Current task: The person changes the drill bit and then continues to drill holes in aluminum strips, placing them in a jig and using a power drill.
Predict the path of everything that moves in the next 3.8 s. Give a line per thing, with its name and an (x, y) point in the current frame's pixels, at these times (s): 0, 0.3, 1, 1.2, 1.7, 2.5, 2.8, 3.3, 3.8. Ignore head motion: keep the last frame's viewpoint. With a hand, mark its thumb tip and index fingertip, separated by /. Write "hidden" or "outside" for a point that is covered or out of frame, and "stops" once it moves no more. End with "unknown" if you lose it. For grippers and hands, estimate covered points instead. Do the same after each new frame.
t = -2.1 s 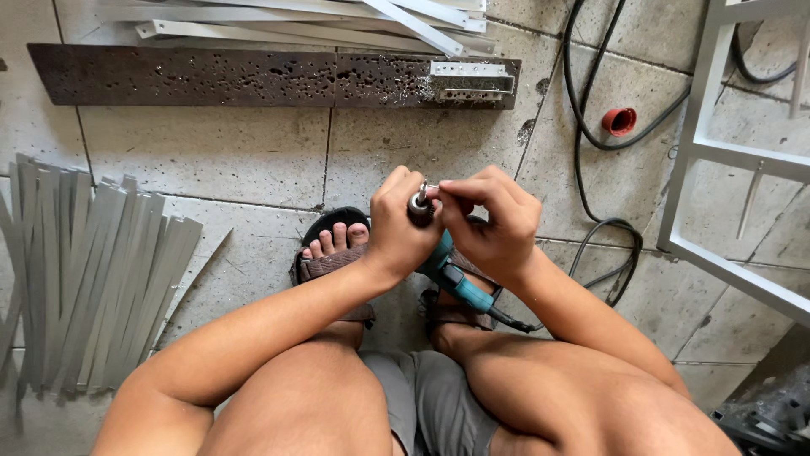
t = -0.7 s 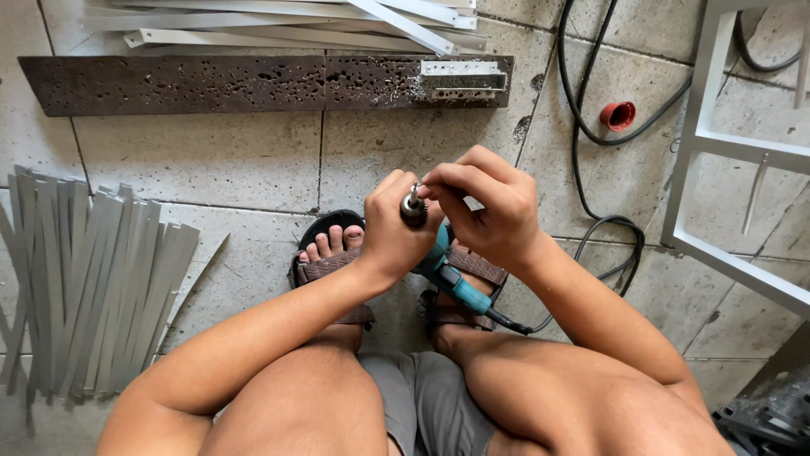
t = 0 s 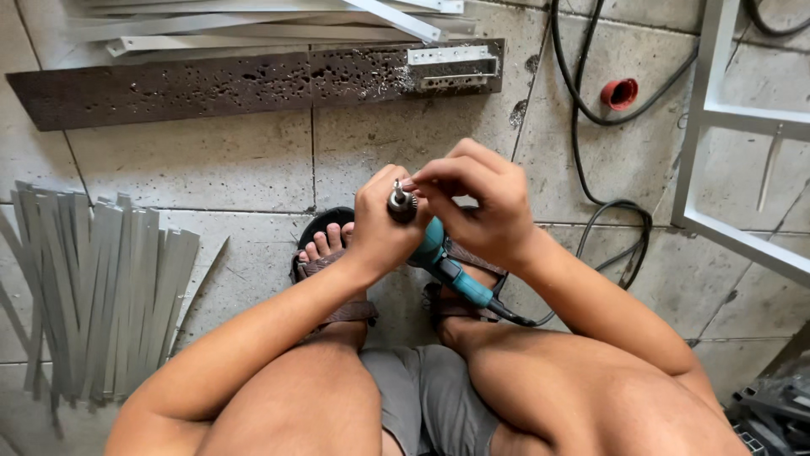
right hand: (419, 181)/(418, 181) (421, 179)/(416, 183) (425, 184)/(419, 190) (424, 179)/(419, 189) (433, 174)/(429, 186) (428, 167)/(414, 182) (412, 213)/(399, 223) (419, 166)/(417, 168) (399, 202)/(391, 208)

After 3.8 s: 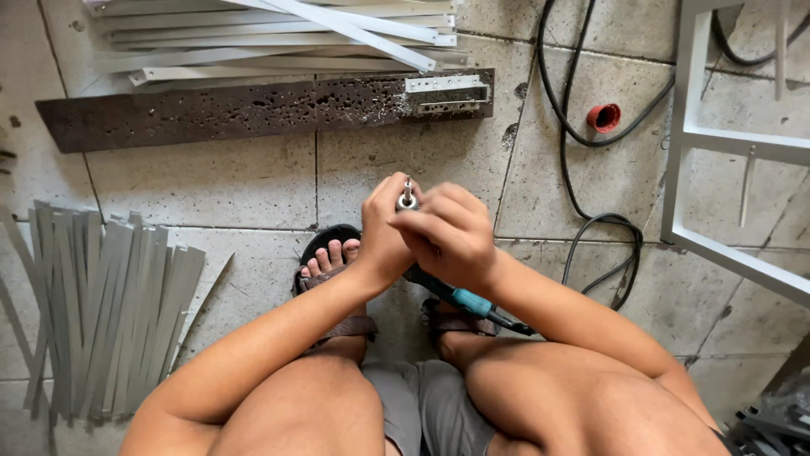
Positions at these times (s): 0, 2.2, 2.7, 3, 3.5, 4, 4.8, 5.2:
teal corded power drill: (420, 269) hidden hidden hidden (573, 234) stops
small stack of aluminum strips: hidden hidden hidden hidden (143, 287) (263, 228) (366, 241) (379, 223)
left hand: (428, 212)/(412, 205) (164, 288)/(145, 290) (140, 294)/(141, 293) (145, 292)/(138, 290) (143, 290)/(132, 295) (269, 247)/(245, 252) (366, 211)/(403, 239) (384, 216)/(409, 242)

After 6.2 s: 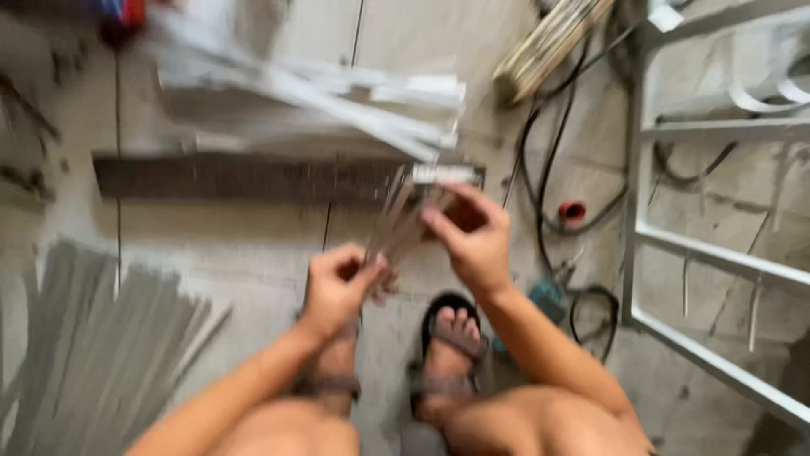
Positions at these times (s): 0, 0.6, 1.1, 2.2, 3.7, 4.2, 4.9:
small stack of aluminum strips: (377, 260) (387, 282) (397, 285) (404, 275) (418, 285) (415, 290) (401, 294)
left hand: (388, 260)/(384, 272) (398, 270)/(395, 273) (408, 265)/(421, 271) (424, 277)/(416, 278) (437, 268)/(457, 272) (437, 284)/(453, 274) (445, 287)/(456, 281)
right hand: (414, 217)/(435, 192) (444, 232)/(455, 206) (447, 231)/(454, 207) (455, 234)/(465, 207) (475, 251)/(477, 228) (465, 275)/(473, 257) (462, 283)/(476, 255)

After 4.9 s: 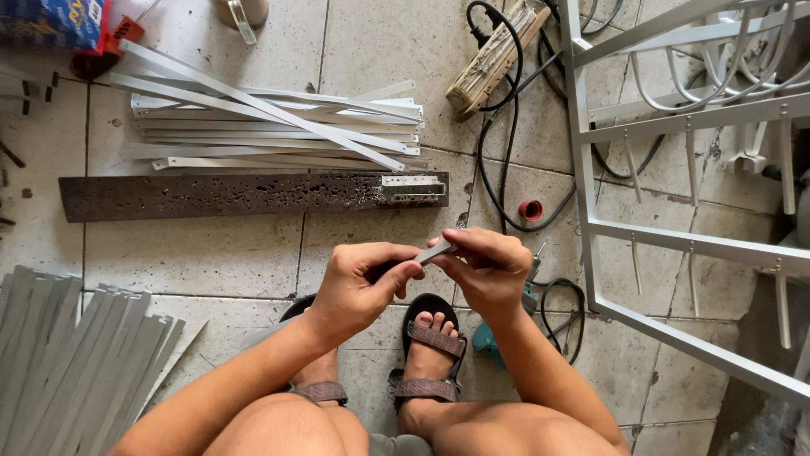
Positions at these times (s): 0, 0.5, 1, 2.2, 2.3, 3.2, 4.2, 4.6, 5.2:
small stack of aluminum strips: (377, 274) (379, 272) (381, 274) (369, 285) (369, 283) (412, 281) (431, 286) stops
left hand: (417, 262)/(427, 257) (414, 258)/(429, 256) (415, 264)/(423, 256) (420, 262)/(424, 247) (418, 258)/(424, 239) (428, 277)/(443, 278) (442, 289)/(444, 305) (435, 284)/(449, 285) (433, 286)/(455, 284)
right hand: (433, 261)/(444, 233) (436, 250)/(449, 227) (429, 261)/(442, 231) (451, 238)/(458, 218) (451, 237)/(456, 215) (445, 260)/(451, 249) (441, 284)/(447, 273) (439, 283)/(450, 268) (440, 282)/(456, 273)

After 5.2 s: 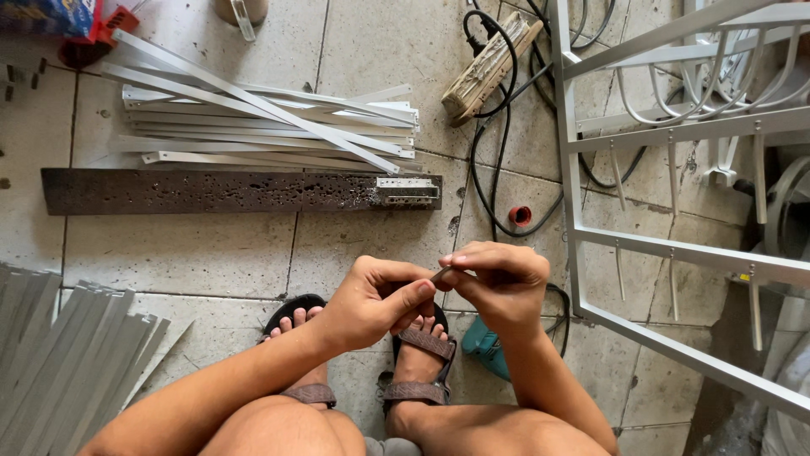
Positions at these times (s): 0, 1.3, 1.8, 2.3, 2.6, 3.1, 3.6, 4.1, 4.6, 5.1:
small stack of aluminum strips: (430, 281) (435, 286) (432, 282) (430, 280) (254, 284) (311, 223) (263, 228) (297, 211) (288, 194) (288, 196)
left hand: (430, 284)/(451, 283) (431, 290)/(443, 291) (437, 286)/(446, 290) (430, 288)/(441, 290) (417, 255)/(407, 261) (244, 227)/(246, 226) (358, 226)/(359, 216) (341, 209)/(339, 213) (333, 189)/(330, 195) (332, 189)/(328, 196)
right hand: (438, 280)/(453, 271) (447, 275)/(452, 274) (443, 273)/(444, 275) (442, 272)/(441, 275) (428, 264)/(421, 238) (464, 219)/(463, 211) (417, 219)/(416, 210) (439, 210)/(439, 200) (504, 253)/(506, 240) (475, 377)/(511, 329)

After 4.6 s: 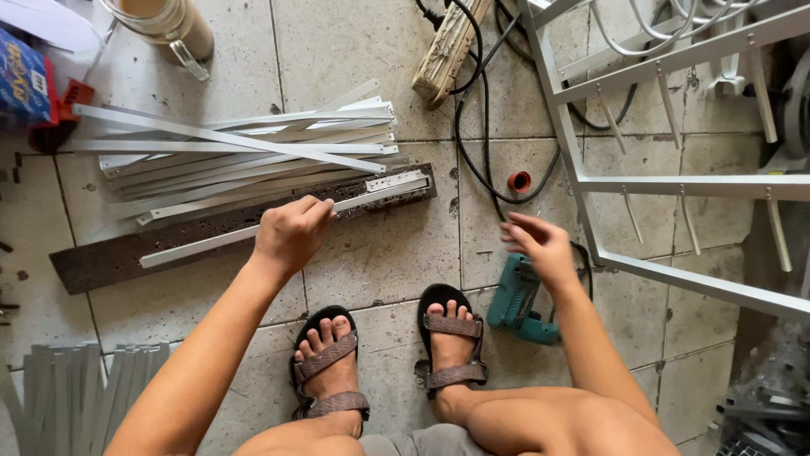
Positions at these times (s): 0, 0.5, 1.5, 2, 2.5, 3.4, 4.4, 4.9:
teal corded power drill: (515, 291) (515, 291) (518, 233) (508, 228) (508, 227) (494, 182) (483, 184) (482, 190)
left hand: (328, 207)/(326, 213) (328, 206)/(325, 213) (326, 207)/(320, 221) (311, 218)/(321, 221) stops
right hand: (511, 228)/(511, 214) (509, 347)/(535, 295) (561, 280)/(544, 217) (549, 271)/(531, 211) (553, 270)/(529, 209) (542, 209)/(497, 157) (538, 209)/(484, 155) (512, 225)/(477, 165)

